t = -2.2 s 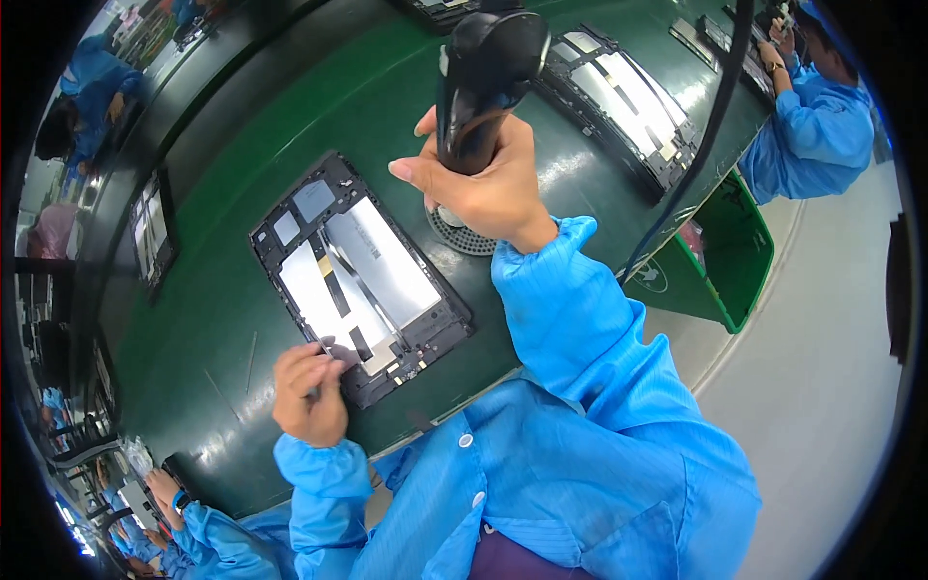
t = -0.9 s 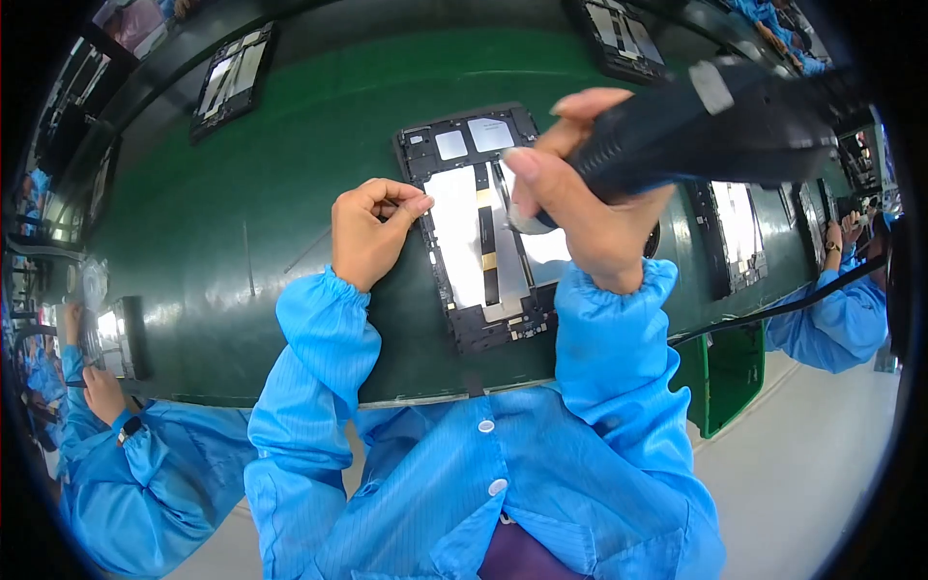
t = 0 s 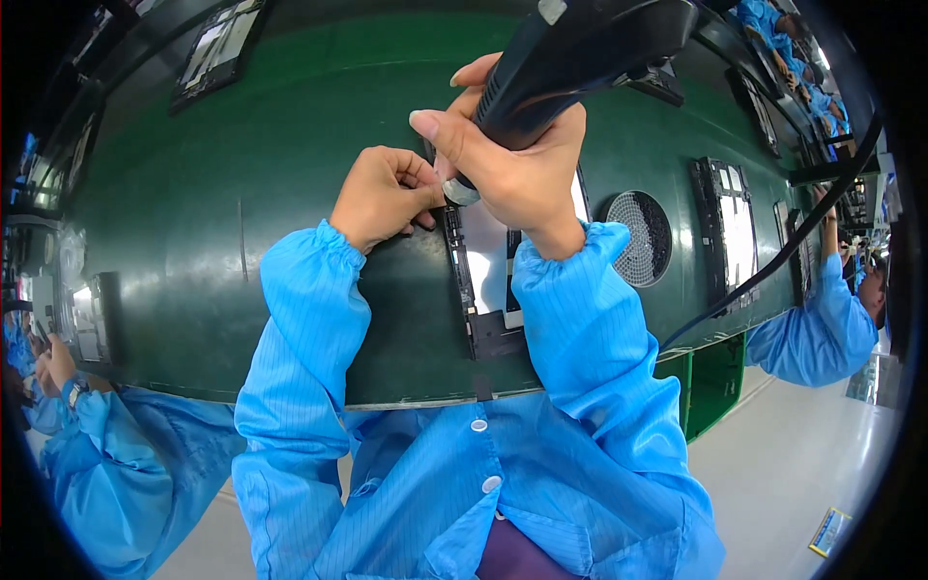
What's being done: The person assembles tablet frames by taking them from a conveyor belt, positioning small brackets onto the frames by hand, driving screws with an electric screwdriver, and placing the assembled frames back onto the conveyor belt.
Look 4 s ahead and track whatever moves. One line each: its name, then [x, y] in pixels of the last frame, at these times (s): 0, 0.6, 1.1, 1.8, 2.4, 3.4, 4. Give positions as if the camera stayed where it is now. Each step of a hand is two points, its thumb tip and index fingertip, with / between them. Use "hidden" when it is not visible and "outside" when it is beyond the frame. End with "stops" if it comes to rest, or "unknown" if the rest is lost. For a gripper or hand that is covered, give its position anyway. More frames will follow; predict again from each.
black electric screwdriver: [558, 72] [551, 78] [779, 216] [732, 207] [768, 232] [559, 64] [608, 100]
black tablet frame with silver panels: [510, 246] [510, 246] [510, 246] [510, 246] [510, 246] [510, 246] [514, 270]
left hand: [440, 192]/[437, 192] [364, 284]/[323, 217] [206, 219]/[195, 202] [423, 164]/[399, 128] [445, 127]/[445, 114] [449, 148]/[458, 123] [437, 139]/[438, 120]
right hand: [424, 121]/[455, 81] [421, 143]/[450, 110] [693, 194]/[716, 179] [663, 198]/[687, 182] [685, 202]/[720, 179] [411, 142]/[440, 96] [464, 140]/[515, 77]

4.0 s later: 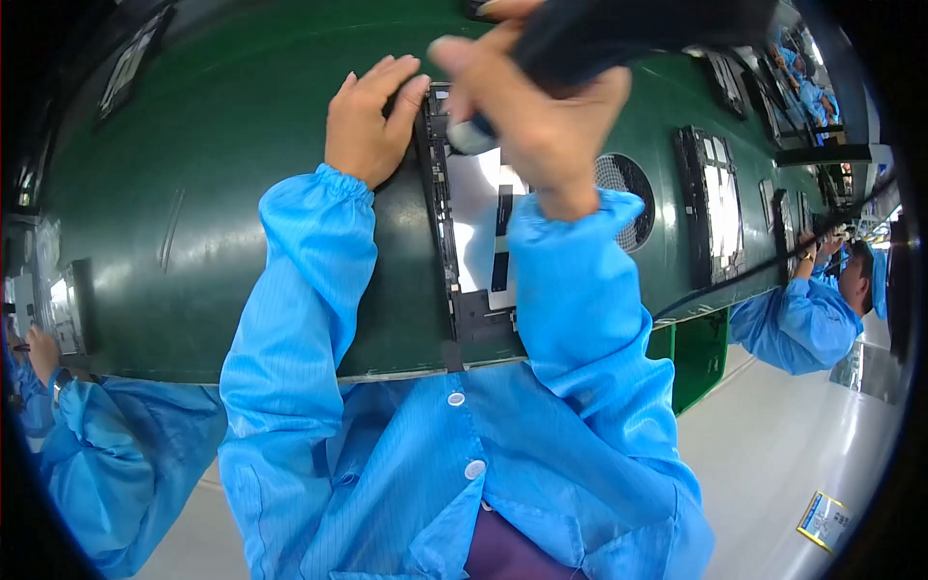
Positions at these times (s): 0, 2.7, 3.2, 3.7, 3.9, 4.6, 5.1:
black electric screwdriver: [594, 43] [570, 130] [621, 95] [677, 14] stops
black tablet frame with silver panels: [496, 225] [196, 8] stops
panel of small brackets: hidden hidden [337, 184] [335, 238] [324, 244] [341, 225] [345, 232]
right hand: [448, 73]/[503, 13] [501, 151]/[531, 135] [503, 126]/[560, 68] [397, 155]/[409, 117] [339, 183]/[351, 148] [365, 178]/[359, 171] [376, 181]/[370, 171]

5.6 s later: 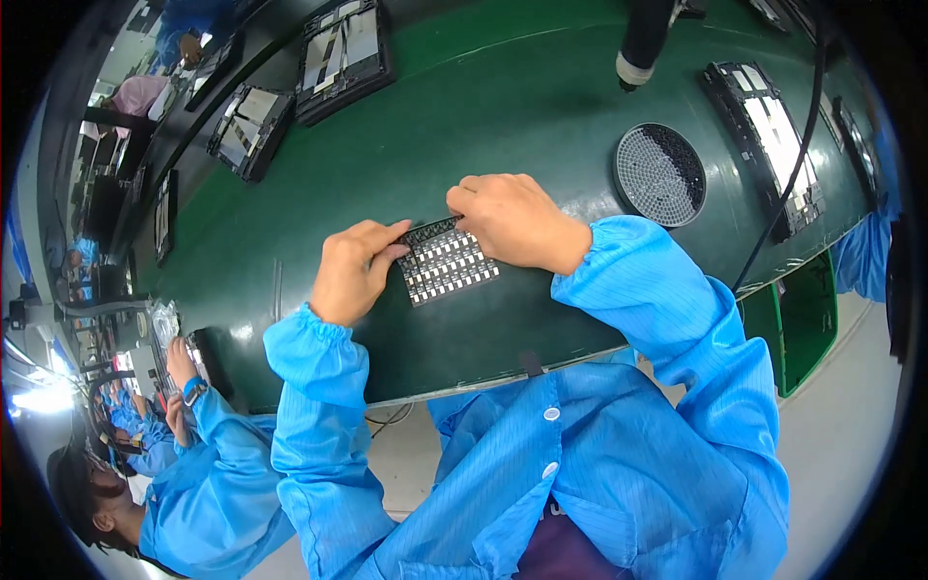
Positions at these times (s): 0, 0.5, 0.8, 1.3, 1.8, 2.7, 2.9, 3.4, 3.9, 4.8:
black electric screwdriver: [648, 29] [648, 29] [648, 29] [616, 49] [631, 56] [627, 108] [626, 117] [566, 106] [552, 80] [753, 109]
black tablet frame with silver panels: [249, 128] [249, 128] [249, 128] [249, 128] [249, 128] [237, 137] [234, 134] [225, 133] hidden hidden
black tablet frame with silver panels: [342, 58] [342, 58] [342, 58] [342, 58] [342, 58] [342, 58] [342, 58] [365, 7] outside [596, 188]
panel of small brackets: [448, 262] [394, 243] stops
narrow strip of small brackets: hidden [385, 209] [377, 235] [331, 220] [346, 243] stops
left hand: [402, 245]/[408, 222] [361, 241]/[362, 221] [351, 258]/[350, 243] [334, 249]/[324, 237] [411, 288]/[388, 246] [247, 175]/[247, 160] [232, 192]/[229, 180] [282, 145]/[292, 97] [278, 106]/[284, 73] [566, 322]/[568, 291]
right hand: [467, 222]/[470, 213] [500, 197]/[519, 169] [593, 58]/[664, 20] [552, 52]/[570, 22] [556, 59]/[574, 27] [566, 103]/[588, 72] [568, 113]/[591, 78] [558, 101]/[576, 59] [552, 96]/[573, 47] [698, 113]/[715, 92]

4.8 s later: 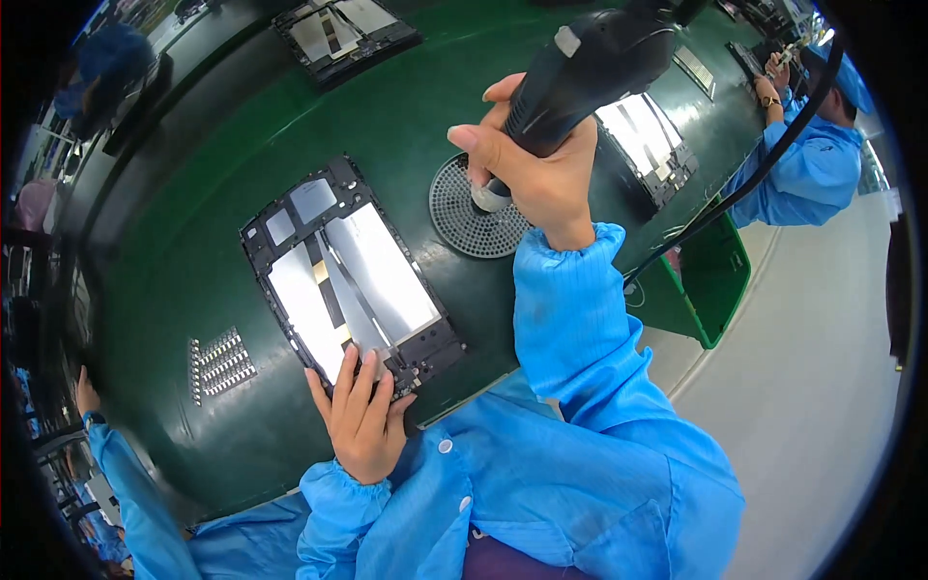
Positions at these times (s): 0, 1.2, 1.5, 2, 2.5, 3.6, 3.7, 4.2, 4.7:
black electric screwdriver: [568, 87] [582, 127] [561, 127] [538, 132] [430, 147] [187, 195] [188, 195] [193, 191] [203, 200]
black tablet frame with silver panels: [352, 283] [330, 286] [304, 317] stops
panel of small brackets: [226, 364] [226, 364] [226, 364] [251, 372] [249, 388] stops
small bracket: hidden hidden hidden hidden [260, 333] [286, 283] [287, 284] [287, 285] hidden
left hand: [404, 400]/[388, 375] [425, 391]/[394, 357] [208, 381]/[196, 365] [225, 369]/[216, 356] [249, 335]/[246, 327] [278, 282]/[277, 280] [278, 281]/[278, 281] [278, 282]/[280, 284] [274, 278]/[273, 280]
right hand: [460, 136]/[484, 95] [503, 133]/[531, 75] [470, 143]/[499, 80] [443, 160]/[465, 91] [332, 215]/[343, 134] [167, 293]/[158, 244] unknown

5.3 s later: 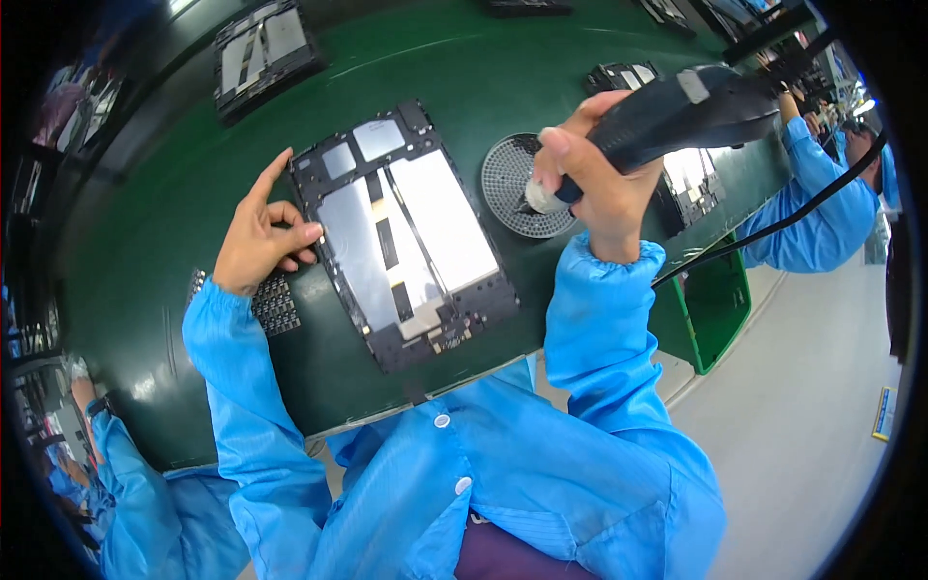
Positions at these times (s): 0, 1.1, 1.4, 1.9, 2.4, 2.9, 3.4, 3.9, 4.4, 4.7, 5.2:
black electric screwdriver: [652, 123] [609, 102] [312, 95] [308, 94] [319, 103] [579, 87] [480, 112] [375, 136] [374, 117] [355, 124] [355, 110]
black tablet frame with silver panels: [403, 239] [405, 269] [368, 295] [360, 302] [360, 302] [403, 263] [272, 39] [206, 80] stops
black tablet frame with silver panels: [265, 55] [265, 55] [265, 55] [265, 55] [265, 55] [265, 55] [265, 55] [180, 102] [187, 93] [170, 101] [132, 120]
left hand: [320, 231]/[289, 157] [331, 231]/[313, 180] [334, 233]/[321, 187] [336, 237]/[324, 183] [334, 238]/[317, 180] [462, 395]/[467, 372] [259, 121]/[258, 86] [147, 189]/[153, 142] [151, 168]/[152, 137] [149, 176]/[151, 137] [89, 177]/[85, 155]
right hand: [550, 134]/[580, 99] [453, 129]/[490, 67] [235, 221]/[237, 162] [248, 210]/[248, 160] [253, 217]/[246, 162] [476, 89]/[516, 27] [386, 185]/[411, 134] [360, 191]/[374, 115] [340, 200]/[377, 130] [330, 203]/[367, 133] [328, 182]/[375, 132]

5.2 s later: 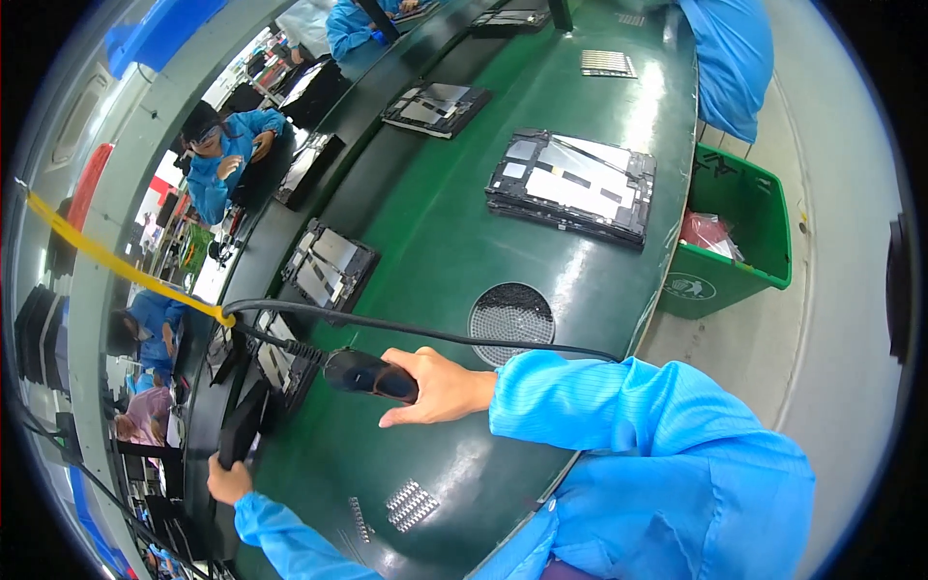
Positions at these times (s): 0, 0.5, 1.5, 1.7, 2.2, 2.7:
black electric screwdriver: [370, 377] [414, 317] [491, 244] [500, 237] [527, 240] [522, 248]
black tablet frame with silver panels: [244, 423] [361, 462] [468, 408] [475, 403] [467, 399] [467, 399]
panel of small brackets: [412, 506] [412, 506] [412, 506] [412, 506] [412, 506] [425, 492]
left hand: [231, 466]/[218, 453] [339, 507]/[315, 501] [544, 471]/[521, 460] [551, 468]/[528, 456] [470, 480]/[460, 468] [413, 498]/[395, 493]
right hand: [384, 423]/[390, 379] [402, 373]/[405, 339] [460, 310]/[458, 274] [467, 306]/[465, 271] [491, 282]/[487, 237] [486, 299]/[482, 255]

